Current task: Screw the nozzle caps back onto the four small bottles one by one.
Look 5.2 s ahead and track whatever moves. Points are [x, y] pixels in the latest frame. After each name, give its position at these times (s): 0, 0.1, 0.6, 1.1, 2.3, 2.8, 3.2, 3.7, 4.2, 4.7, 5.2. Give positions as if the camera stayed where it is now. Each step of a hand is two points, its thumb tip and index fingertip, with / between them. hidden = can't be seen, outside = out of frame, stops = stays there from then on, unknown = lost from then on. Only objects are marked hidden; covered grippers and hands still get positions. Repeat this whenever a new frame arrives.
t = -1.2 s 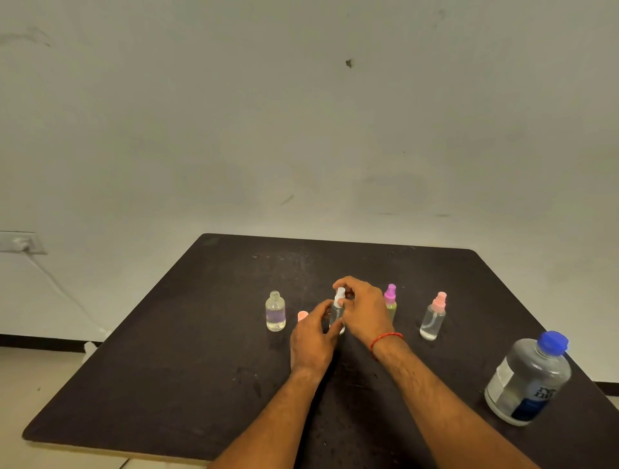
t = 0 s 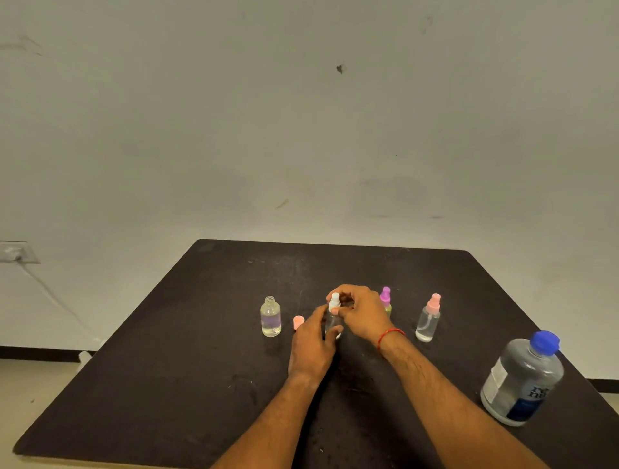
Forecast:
round pink screw cap: [299, 321] [299, 321] [299, 321] [299, 321] [299, 321] [288, 305] [284, 302] [281, 301] stops
left hand: [339, 325]/[335, 308] [337, 326]/[335, 309] [333, 329]/[338, 318] [330, 329]/[342, 314] [281, 318]/[262, 301] [285, 321]/[278, 306] [288, 323]/[282, 306] [288, 324]/[282, 304] [286, 324]/[280, 311] [286, 322]/[282, 304] [286, 324]/[283, 302]
right hand: [332, 311]/[327, 301] [333, 313]/[327, 302] [330, 314]/[324, 301] [334, 308]/[332, 295] [294, 330]/[299, 328] [288, 309]/[283, 303] [286, 309]/[276, 301] [281, 307]/[270, 299] [265, 306]/[279, 282] [273, 304]/[278, 286] [274, 302]/[280, 291]

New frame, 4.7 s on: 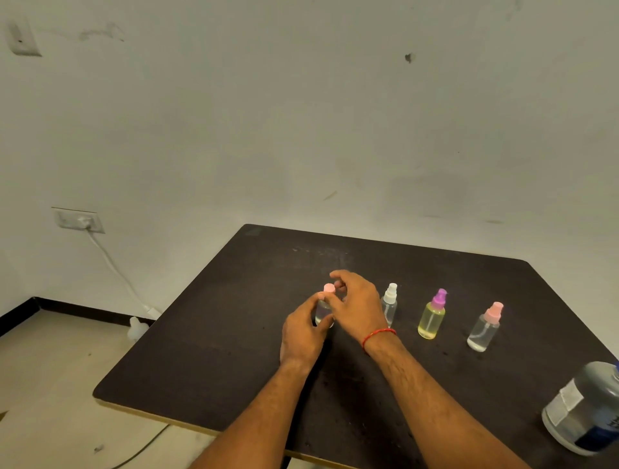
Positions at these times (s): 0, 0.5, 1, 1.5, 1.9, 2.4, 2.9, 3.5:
round pink screw cap: [329, 289] [330, 290] [330, 292] [330, 291] [330, 292] [331, 294] [336, 291] [342, 287]
small clear bottle with purple label: [323, 309] [324, 310] [325, 311] [325, 311] [325, 311] [325, 312] [328, 310] [335, 306]
left hand: [334, 313]/[330, 295] [334, 315]/[332, 293] [335, 314]/[336, 298] [336, 315]/[335, 297] [335, 316]/[335, 299] [336, 317]/[333, 297] [332, 314]/[341, 313] [342, 311]/[347, 307]
right hand: [324, 294]/[329, 277] [325, 292]/[331, 282] [326, 296]/[332, 275] [325, 298]/[330, 278] [325, 296]/[326, 285] [332, 301]/[324, 290] [337, 301]/[332, 293] [341, 291]/[340, 284]

